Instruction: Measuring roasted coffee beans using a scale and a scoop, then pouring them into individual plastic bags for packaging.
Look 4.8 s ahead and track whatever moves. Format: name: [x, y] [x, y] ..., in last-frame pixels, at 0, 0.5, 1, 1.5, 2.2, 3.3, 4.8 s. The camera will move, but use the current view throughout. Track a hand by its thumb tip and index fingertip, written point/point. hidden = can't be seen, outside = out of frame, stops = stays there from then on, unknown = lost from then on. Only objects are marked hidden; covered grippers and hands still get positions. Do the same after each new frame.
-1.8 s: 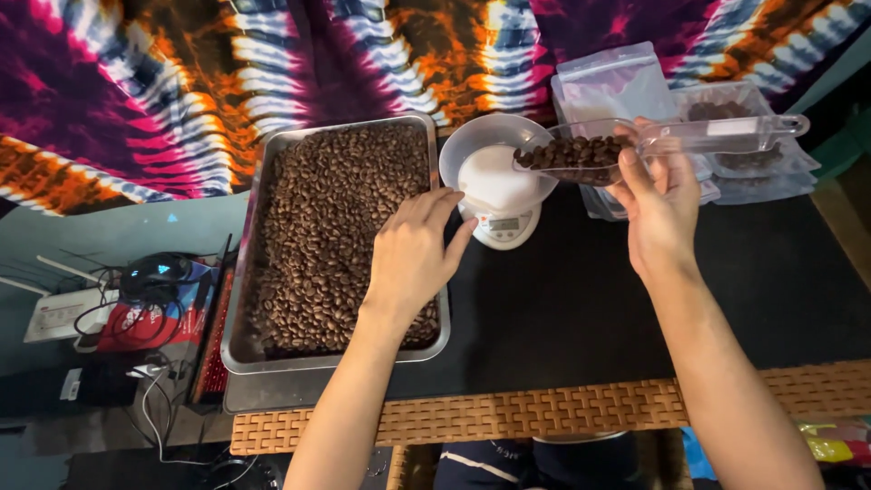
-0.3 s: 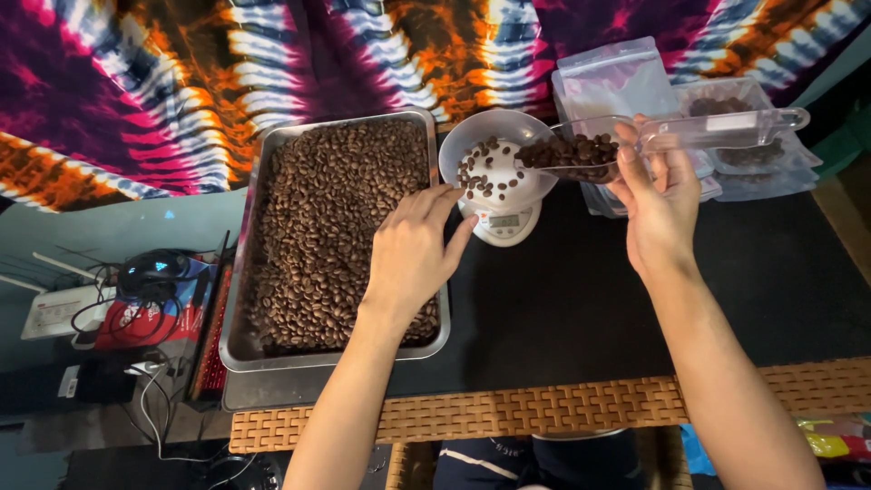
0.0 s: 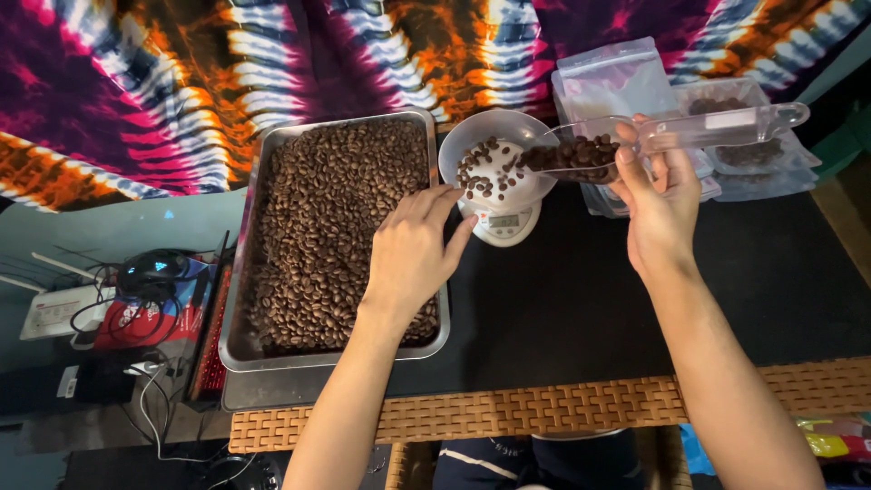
clear plastic scoop: [642, 140] [648, 139] [647, 140] [628, 146] [645, 140] [631, 142] [596, 100]
right hand: [622, 145]/[637, 118] [625, 144]/[647, 113] [633, 143]/[651, 115] [615, 155]/[627, 127] [621, 146]/[642, 116] [608, 153]/[625, 124] [572, 107]/[585, 82]

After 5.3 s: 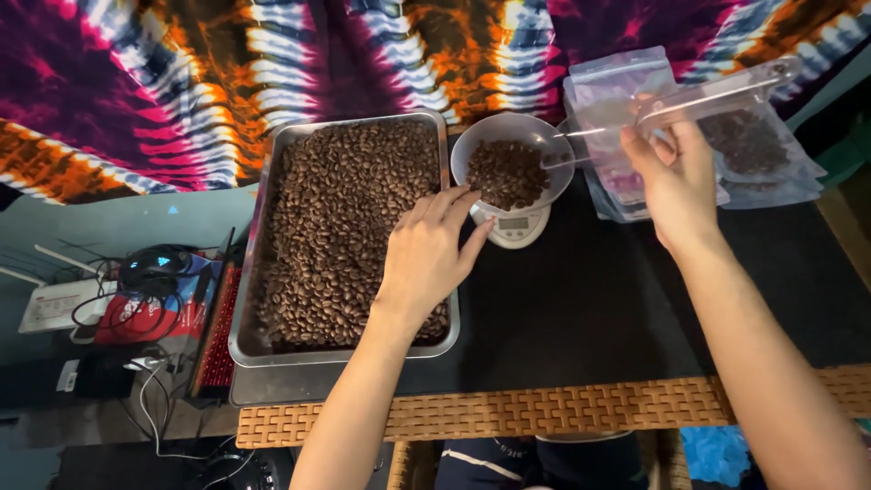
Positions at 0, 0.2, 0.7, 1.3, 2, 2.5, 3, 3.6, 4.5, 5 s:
clear plastic scoop: [651, 118] [625, 121] [600, 152] [395, 224] [397, 235] stops
resealable plastic pouch: [629, 101] [629, 101] [629, 101] [629, 101] [629, 101] [658, 158] [586, 302] [563, 323] [549, 319] [589, 343]
left hand: [489, 221]/[476, 193] [488, 221]/[476, 193] [468, 202]/[467, 177] [366, 185]/[363, 167] [382, 190]/[348, 163] [488, 224]/[490, 202] [523, 236]/[532, 238] [551, 250]/[543, 248] [552, 271]/[541, 283] [562, 283]/[577, 285]
right hand: [621, 130]/[634, 98] [597, 143]/[602, 102] [574, 169]/[610, 128] [445, 298]/[444, 249] [589, 189]/[605, 155] [629, 219]/[614, 209] [542, 388]/[524, 366] [552, 257]/[552, 233] [573, 264]/[575, 271] [578, 258]/[577, 265]

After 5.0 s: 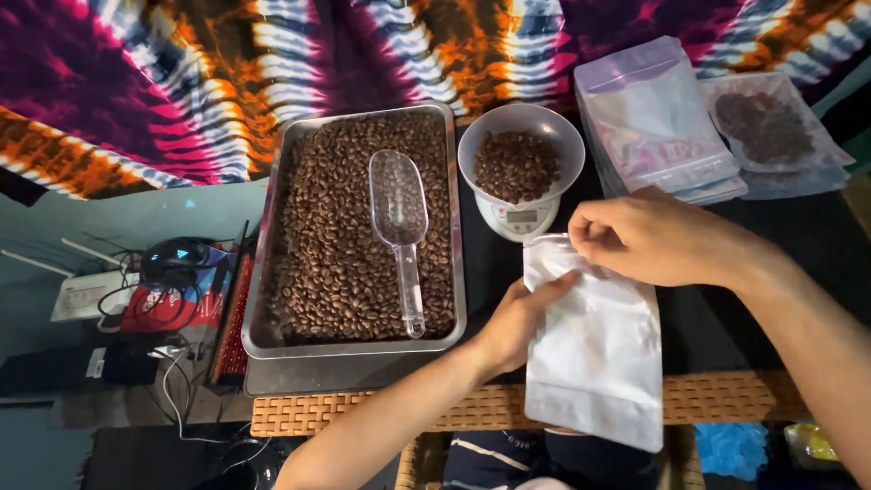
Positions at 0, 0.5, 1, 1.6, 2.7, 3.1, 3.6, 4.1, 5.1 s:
translucent plastic weighing bowl: [521, 154] [521, 154] [521, 154] [525, 155] [554, 147] [556, 148] stops
resealable plastic pouch: [593, 340] [571, 317] [557, 308] [558, 304] [556, 300] stops
left hand: [573, 276]/[588, 278] [550, 275]/[571, 270] [567, 272]/[556, 266] [509, 219]/[506, 242] [512, 217]/[529, 245] [523, 205]/[517, 235] [522, 206]/[509, 230] [504, 239]/[535, 236] [503, 238]/[541, 233]
right hand: [589, 251]/[588, 258] [574, 266]/[587, 272] [588, 173]/[588, 172] [562, 183]/[576, 153] [600, 196]/[619, 133] [599, 191]/[620, 125] [606, 196]/[625, 136] [602, 184]/[621, 130] [602, 186]/[622, 130]

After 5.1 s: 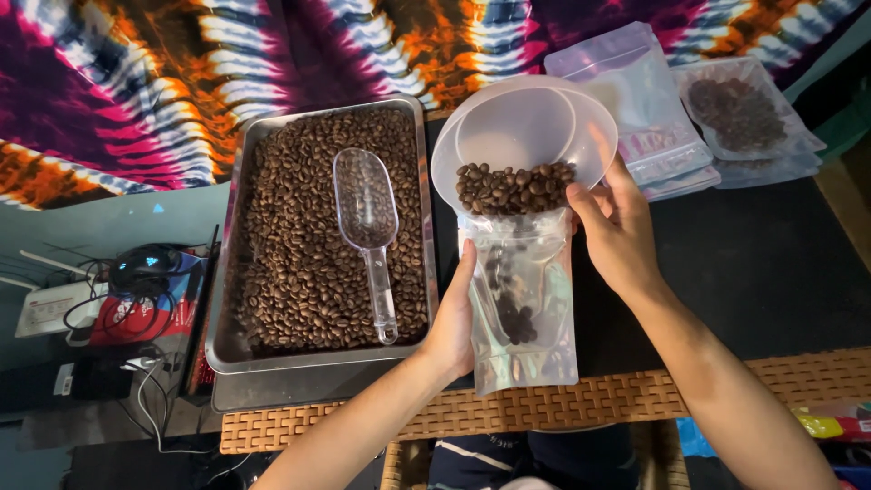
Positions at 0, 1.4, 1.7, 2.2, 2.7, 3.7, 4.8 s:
translucent plastic weighing bowl: [524, 147] [530, 149] [532, 149] [539, 154] [549, 165] [523, 137] [491, 151]
left hand: [468, 241]/[511, 232] [469, 243]/[522, 228] [485, 214]/[501, 223] [490, 212]/[493, 223] [477, 221]/[501, 230] [520, 242]/[503, 251] [508, 250]/[506, 257]
right hand: [570, 183]/[588, 123] [576, 182]/[596, 122] [578, 182]/[600, 123] [588, 184]/[607, 130] [593, 187]/[591, 177] [569, 162]/[562, 166] [542, 173]/[545, 174]

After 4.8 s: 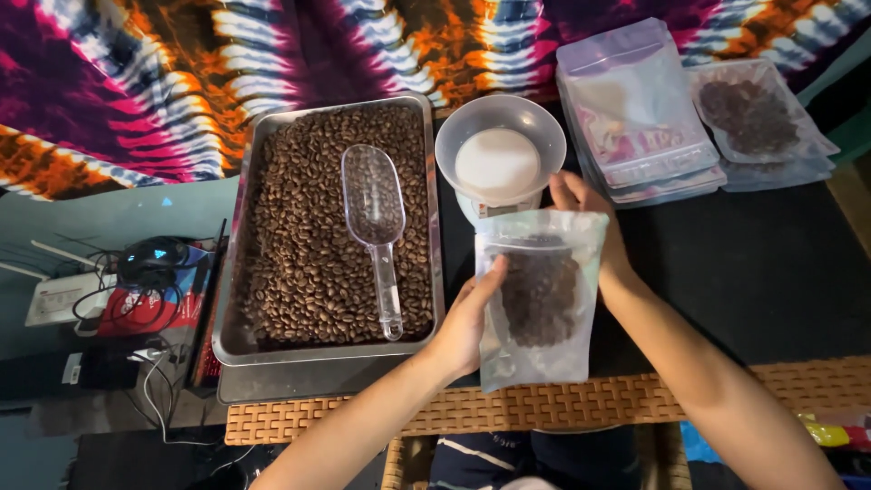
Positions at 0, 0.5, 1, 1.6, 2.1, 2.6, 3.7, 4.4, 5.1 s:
resealable plastic pouch: [539, 298] [510, 271] [506, 270] [501, 264] [508, 269] [511, 271] [502, 241] [718, 209] [744, 108]
left hand: [516, 249]/[513, 256] [473, 242]/[482, 224] [463, 233]/[463, 220] [463, 229]/[460, 224] [483, 236]/[476, 234] [501, 239]/[490, 236] [474, 199]/[472, 203] [566, 277]/[582, 244] [559, 282]/[587, 298]
right hand: [551, 173]/[553, 174] [558, 232]/[565, 219] [558, 223]/[570, 226] [556, 215]/[567, 212] [548, 224]/[558, 224] [531, 233]/[544, 235] [510, 270]/[521, 259] [742, 262]/[778, 213] [774, 109]/[782, 87]

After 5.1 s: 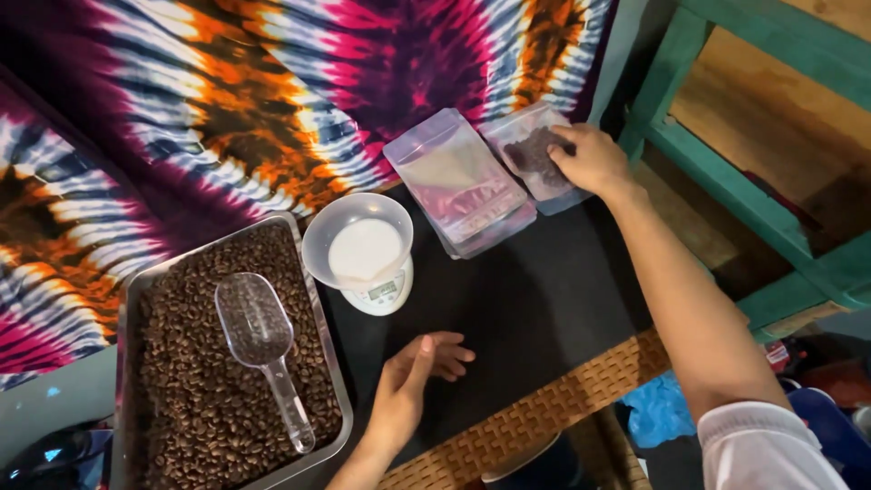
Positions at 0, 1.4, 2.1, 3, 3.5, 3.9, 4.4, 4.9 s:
clear plastic scoop: [265, 350] [265, 350] [261, 413] [251, 362] [267, 342] [263, 338] [295, 310] [312, 322]
resealable plastic pouch: [535, 150] [426, 194] stops
left hand: [426, 338]/[462, 341] [197, 339]/[187, 322] [200, 362]/[193, 314] [197, 343]/[211, 316] [157, 334]/[156, 312] [137, 331]/[182, 310] [175, 333]/[190, 317] [187, 331]/[217, 313]
right hand: [551, 147]/[553, 129] [269, 455]/[271, 413] [283, 439]/[267, 403] [269, 428]/[254, 393] [312, 399]/[305, 356] [337, 394]/[318, 351] [360, 316]/[352, 308] [288, 336]/[292, 298]

